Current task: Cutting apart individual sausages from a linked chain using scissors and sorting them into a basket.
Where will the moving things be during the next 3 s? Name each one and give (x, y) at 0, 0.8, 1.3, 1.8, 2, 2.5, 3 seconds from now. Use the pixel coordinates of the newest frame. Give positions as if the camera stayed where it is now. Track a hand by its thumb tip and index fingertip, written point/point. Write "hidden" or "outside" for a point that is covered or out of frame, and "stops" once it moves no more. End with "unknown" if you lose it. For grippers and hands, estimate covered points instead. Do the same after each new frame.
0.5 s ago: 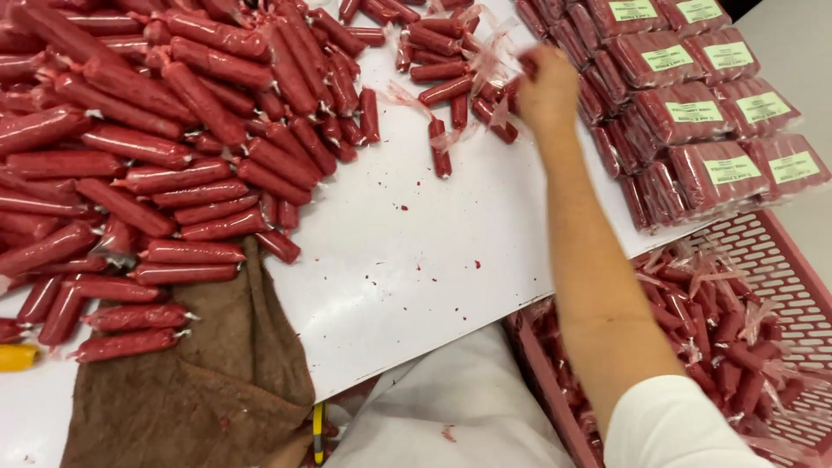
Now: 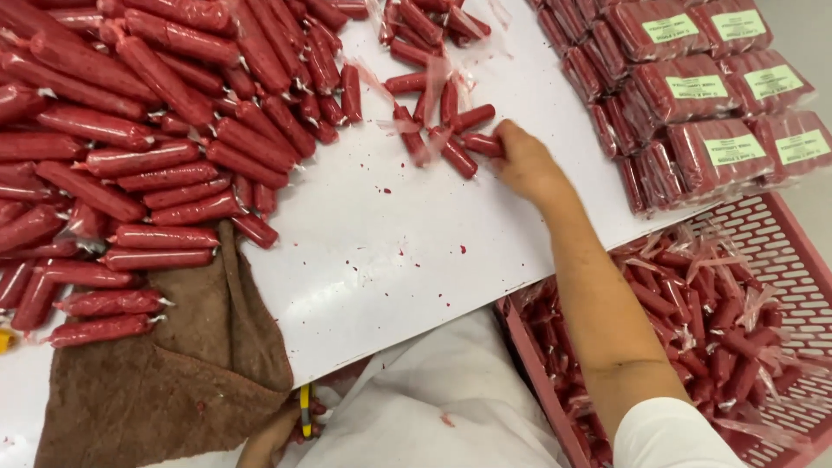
yellow-handled scissors: (306, 409) (308, 410) (286, 422) outside outside outside outside
bunch of linked red sausages: (482, 140) (561, 132) (469, 281) (382, 354) (371, 361) (360, 372) (363, 365)
left hand: (304, 397)/(315, 401) (310, 403)/(319, 401) (291, 405)/(294, 397) outside/(288, 460) outside/(301, 442) outside/(301, 452) outside/(289, 452)
right hand: (488, 159)/(498, 148) (541, 137)/(558, 118) (436, 285)/(455, 311) (363, 346)/(367, 342) (366, 373)/(367, 356) (351, 394)/(350, 365) (363, 394)/(362, 358)

